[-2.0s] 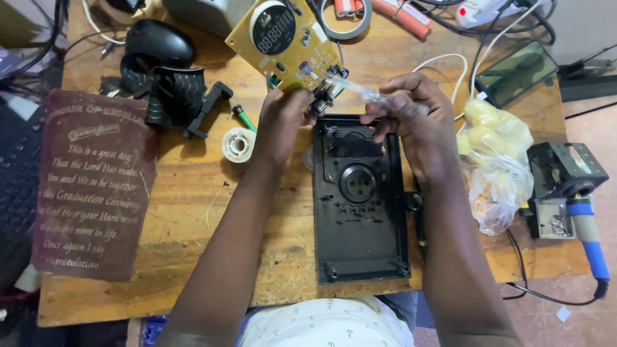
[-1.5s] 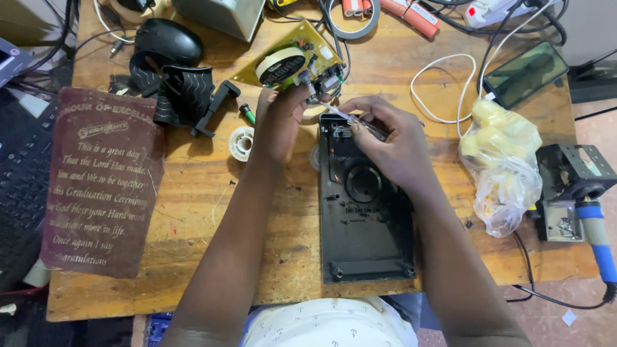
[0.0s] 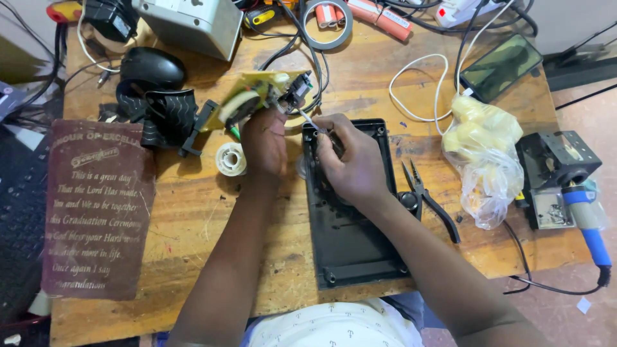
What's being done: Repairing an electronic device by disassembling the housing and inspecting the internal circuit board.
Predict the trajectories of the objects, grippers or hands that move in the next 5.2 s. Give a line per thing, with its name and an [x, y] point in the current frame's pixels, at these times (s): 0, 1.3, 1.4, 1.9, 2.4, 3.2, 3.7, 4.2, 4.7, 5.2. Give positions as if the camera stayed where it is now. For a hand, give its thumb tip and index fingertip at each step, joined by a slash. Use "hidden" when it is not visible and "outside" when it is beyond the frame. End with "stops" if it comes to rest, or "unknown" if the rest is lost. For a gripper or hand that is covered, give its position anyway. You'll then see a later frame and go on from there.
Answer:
yellow and green circuit board with round display: [260, 96] [243, 78] [247, 86] [281, 104] [260, 99] [253, 91] [262, 97] [257, 96] [250, 90] [238, 83]
left hand: [282, 113]/[275, 104] [287, 95]/[279, 84] [291, 94]/[280, 82] [300, 101]/[284, 80] [282, 120]/[274, 120] [291, 102]/[280, 103] [297, 97]/[293, 101] [292, 104]/[273, 107] [288, 104]/[281, 102] [284, 103]/[279, 100]
right hand: [323, 135]/[315, 120] [329, 135]/[320, 122] [330, 136]/[320, 121] [319, 149]/[312, 132] [316, 148]/[308, 131] [320, 139]/[311, 126] [317, 142]/[309, 128] [316, 141]/[309, 128] [319, 135]/[310, 124] [312, 138]/[304, 124]

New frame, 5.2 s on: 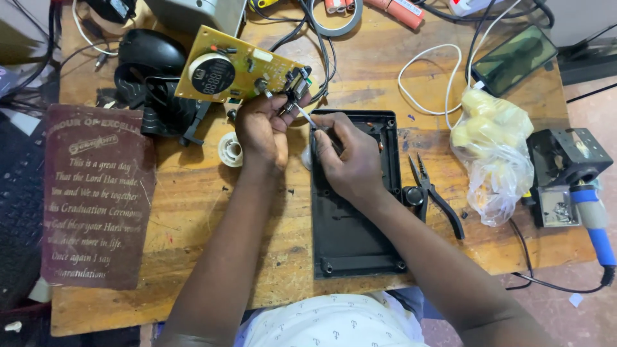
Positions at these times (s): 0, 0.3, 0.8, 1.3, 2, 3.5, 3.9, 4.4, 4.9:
yellow and green circuit board with round display: [241, 70] [240, 68] [238, 66] [239, 67] [239, 70] [289, 72] [295, 68] [291, 64] [269, 55]
clear-handled tester screwdriver: [317, 128] [317, 129] [316, 129] [316, 127] [319, 127] [313, 150] [314, 147] [316, 145] [325, 140]
left hand: [288, 92]/[283, 89] [288, 94]/[284, 90] [287, 94]/[286, 86] [286, 93]/[287, 83] [285, 91]/[289, 80] [276, 72]/[302, 68] [280, 67]/[319, 89] [278, 67]/[319, 82] [247, 57]/[305, 44]
right hand: [318, 130]/[310, 115] [318, 130]/[309, 114] [317, 132]/[309, 116] [316, 133]/[309, 116] [315, 131]/[310, 113] [310, 145]/[305, 144] [310, 143]/[305, 143] [314, 141]/[306, 137] [321, 134]/[312, 130]

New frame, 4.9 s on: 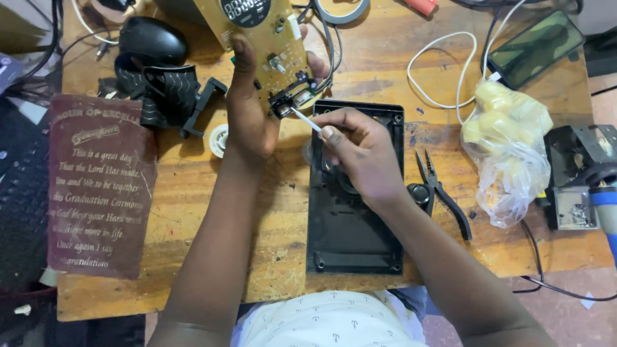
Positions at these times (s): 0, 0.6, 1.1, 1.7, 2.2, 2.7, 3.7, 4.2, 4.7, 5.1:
yellow and green circuit board with round display: [265, 43] [290, 56] [286, 65] [325, 80] [343, 92] [364, 89] [363, 90] [352, 88] [336, 85] [309, 73]
clear-handled tester screwdriver: [326, 134] [314, 139] [380, 99] [396, 118] [400, 109] [403, 102] [401, 102] [395, 104] [395, 104] [365, 124]
left hand: [239, 46]/[305, 31] [308, 81]/[314, 91] [275, 53]/[323, 59] [306, 74]/[367, 80] [318, 154]/[322, 86] [342, 134]/[333, 88] [330, 100]/[374, 83] [314, 145]/[323, 87] [314, 162]/[314, 82] [290, 62]/[348, 68]
right hand: [321, 128]/[312, 124] [343, 149]/[308, 129] [375, 100]/[372, 86] [385, 127]/[373, 124] [393, 121]/[382, 120] [394, 114]/[393, 114] [389, 112]/[389, 111] [385, 114]/[380, 113] [384, 116]/[379, 113] [343, 136]/[345, 118]

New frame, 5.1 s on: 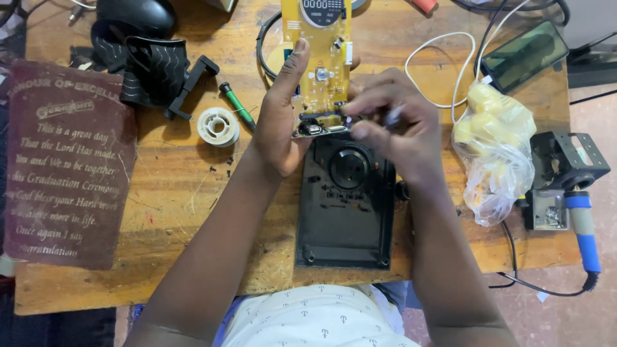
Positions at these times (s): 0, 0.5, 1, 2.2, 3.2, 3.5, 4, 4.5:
yellow and green circuit board with round display: [319, 60] [314, 65] [316, 73] [334, 87] [430, 68] [478, 82] [429, 79] [407, 74]
clear-handled tester screwdriver: [393, 116] [357, 130] [362, 139] [392, 83] [411, 89] [411, 89] [411, 89] hidden
black plastic housing panel: [346, 183] [346, 183] [346, 183] [346, 183] [346, 183] [346, 183] [352, 176] [312, 110]
left hand: [302, 45]/[358, 58] [302, 50]/[343, 60] [304, 56]/[348, 70] [315, 56]/[369, 85] [312, 56]/[343, 79] [325, 97]/[315, 87] [325, 100]/[327, 98] [254, 31]/[253, 44]
right hand: [351, 128]/[352, 110] [324, 133]/[327, 124] [330, 134]/[331, 136] [403, 89]/[395, 77] [474, 59]/[455, 46] [476, 58]/[466, 47] [438, 74]/[426, 58] [418, 67]/[420, 40]

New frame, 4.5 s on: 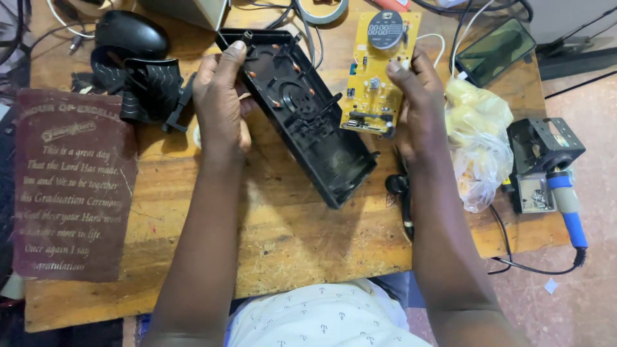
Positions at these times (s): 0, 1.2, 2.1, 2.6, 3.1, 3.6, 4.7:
yellow and green circuit board with round display: [380, 73] [352, 76] [307, 81] [330, 85] [361, 77] [349, 83] [352, 77]
black plastic housing panel: [297, 114] [322, 101] [304, 109] [317, 108] [332, 113] [330, 111] [337, 121]
left hand: [238, 46]/[239, 57] [306, 76]/[298, 52] [252, 46]/[278, 45] [273, 56]/[283, 57] [295, 69]/[306, 75] [304, 62]/[308, 63] [312, 71]/[320, 86]
right hand: [388, 66]/[388, 43] [334, 122]/[342, 82] [323, 123]/[313, 93] [335, 95]/[339, 73] [368, 82]/[369, 61] [353, 81]/[354, 65] [342, 94]/[349, 75]

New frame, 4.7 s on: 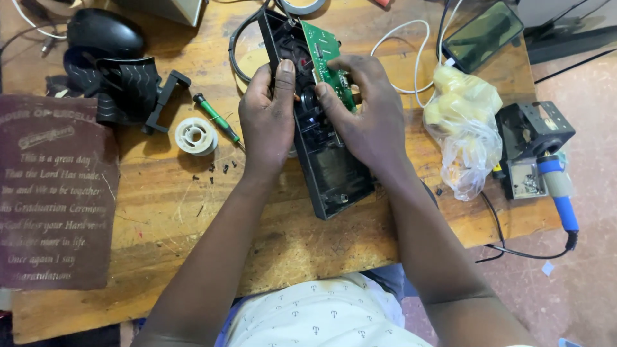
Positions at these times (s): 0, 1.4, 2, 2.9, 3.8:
yellow and green circuit board with round display: [330, 69] [296, 76] [305, 62] [312, 76] [326, 183]
black plastic housing panel: [317, 116] [305, 106] [304, 80] [313, 93] [322, 201]
left hand: [287, 64]/[298, 80] [239, 49]/[258, 43] [302, 85]/[236, 47] [308, 87]/[281, 38] [319, 178]/[280, 149]
right hand: [320, 87]/[327, 67] [315, 117]/[312, 101] [317, 95]/[337, 30] [338, 87]/[341, 49] [359, 82]/[353, 71]

